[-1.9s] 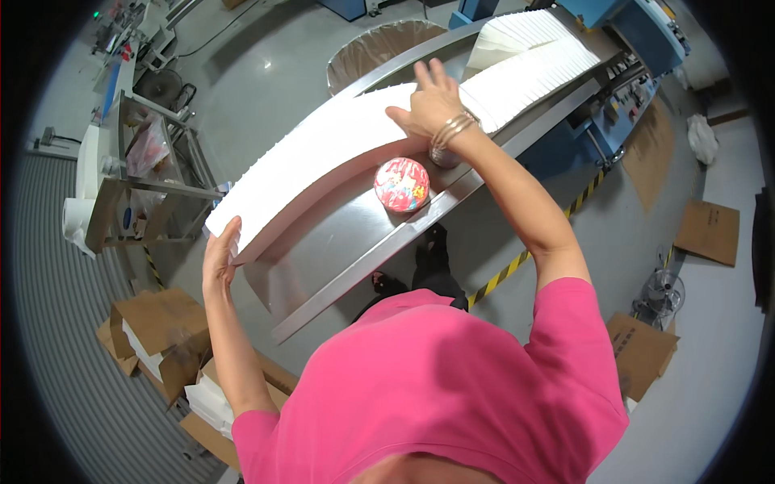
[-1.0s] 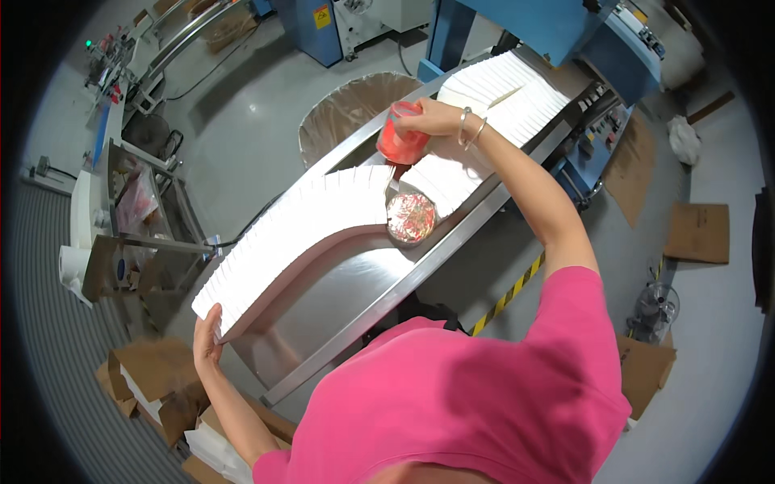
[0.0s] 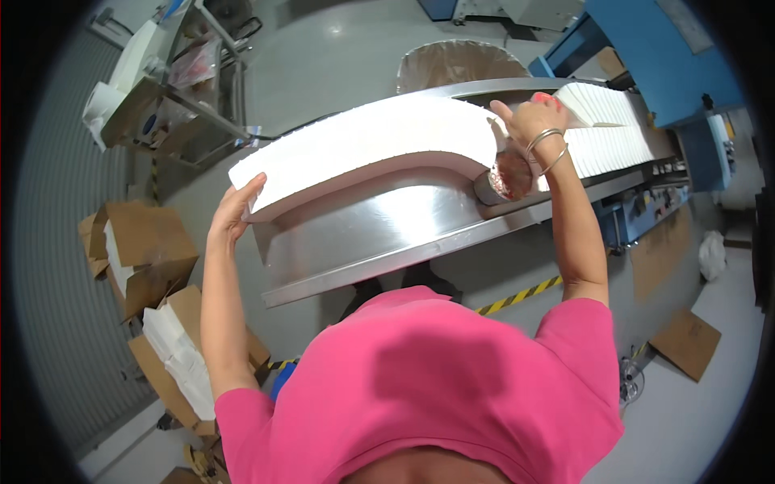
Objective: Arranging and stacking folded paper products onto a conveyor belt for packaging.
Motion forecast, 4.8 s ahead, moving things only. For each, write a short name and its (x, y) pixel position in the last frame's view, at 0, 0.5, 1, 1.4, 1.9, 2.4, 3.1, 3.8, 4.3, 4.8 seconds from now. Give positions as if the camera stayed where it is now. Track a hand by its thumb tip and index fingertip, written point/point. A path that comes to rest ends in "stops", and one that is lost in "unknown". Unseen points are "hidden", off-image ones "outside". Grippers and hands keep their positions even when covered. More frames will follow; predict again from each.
long row of folded white tissues: (369, 143) (360, 145) (348, 153) (296, 153) (233, 125) (221, 6) (173, 16) (168, 34) (169, 32) (180, 44)
left hand: (264, 175)/(263, 173) (272, 169)/(273, 163) (289, 176)/(286, 165) (226, 187)/(220, 162) (173, 154)/(178, 119) (178, 34)/(181, 24) (155, 39)/(151, 46) (153, 58)/(153, 76) stops
right hand: (494, 109)/(522, 118) (471, 96)/(485, 115) (423, 140)/(427, 129) (400, 149)/(422, 118) (330, 136)/(380, 104) outside outside (172, 12)/(176, 15) (170, 12)/(172, 16) (181, 10)/(182, 15)

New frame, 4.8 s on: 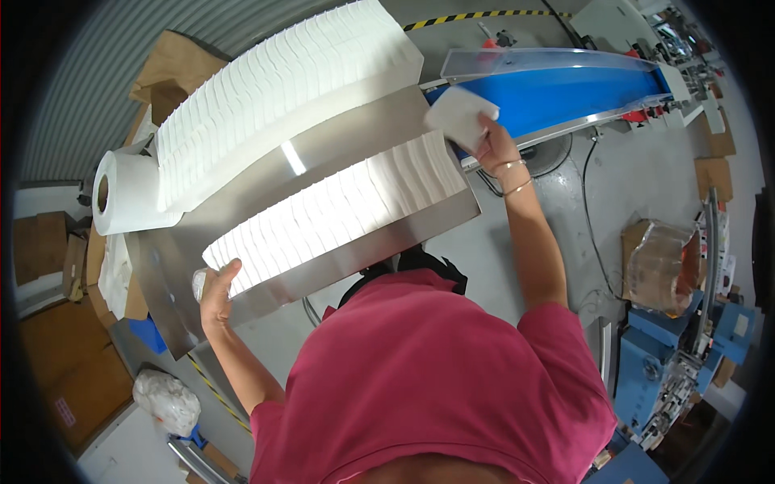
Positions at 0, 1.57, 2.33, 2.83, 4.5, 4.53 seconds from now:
long row of folded white tissues: (335, 211) (330, 209) (340, 202) (345, 199) (352, 192) (353, 191)
small white tissue bundle: (460, 117) (616, 74) (616, 74) hidden hidden hidden
small white tissue bundle: hidden (437, 164) (652, 76) stops
small white tissue bundle: hidden hidden (444, 157) (459, 119) (635, 75) (635, 75)
right hand: (475, 122)/(462, 124) (429, 158)/(426, 152) (429, 147)/(426, 150) (469, 136)/(465, 147) (438, 145)/(432, 147) (430, 146)/(427, 148)

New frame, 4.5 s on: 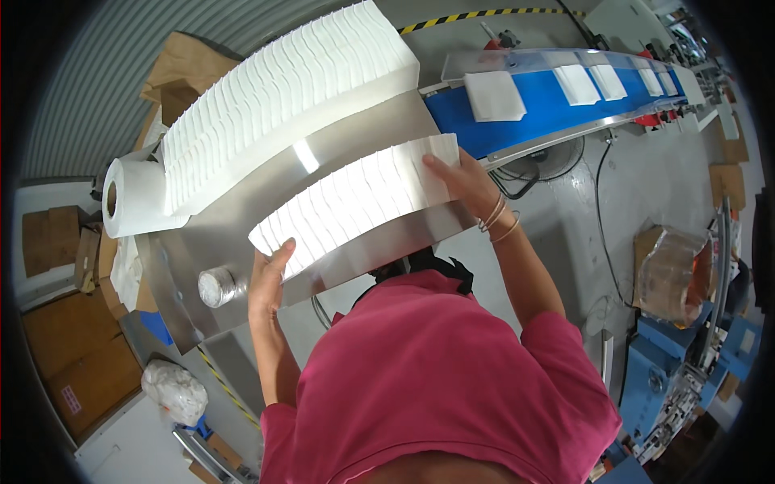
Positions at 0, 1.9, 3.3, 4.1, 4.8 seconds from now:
long row of folded white tissues: (355, 197) hidden (382, 184) (390, 183) (398, 181)
small white tissue bundle: (446, 162) (652, 88) hidden hidden hidden
small white tissue bundle: hidden (469, 125) (663, 88) stops
small white tissue bundle: hidden hidden (470, 112) (562, 89) (562, 89)
right hand: (433, 154)/(432, 155) (471, 139)/(464, 138) (470, 134)/(458, 137) (445, 154)/(443, 144) (467, 133)/(451, 140)

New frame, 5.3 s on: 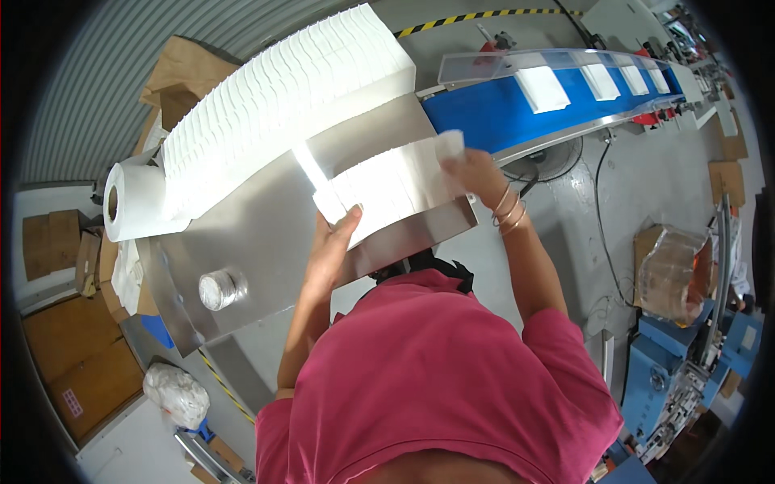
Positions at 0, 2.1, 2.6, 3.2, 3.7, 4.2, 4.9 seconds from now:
long row of folded white tissues: (387, 186) (399, 178) (407, 175) (375, 176) (382, 173) (400, 173) (379, 184)
small white tissue bundle: (451, 157) (662, 91) (662, 91) hidden hidden hidden hidden
small white tissue bundle: hidden (443, 166) (649, 89) stops
small white tissue bundle: hidden hidden hidden (472, 148) (674, 84) stops
small white tissue bundle: hidden hidden hidden hidden hidden (466, 109) (543, 87)
left hand: (360, 207)/(339, 195) (394, 188)/(372, 186) (398, 184)/(372, 183) (376, 187)/(368, 177) (390, 183)/(380, 169) (398, 171)/(385, 165) (392, 187)/(382, 170)
right hand: (445, 161)/(447, 152) (433, 151)/(432, 157) (431, 177)/(439, 145) (411, 165)/(417, 155) (391, 175)/(398, 156) (443, 143)/(437, 142) (430, 158)/(436, 149)

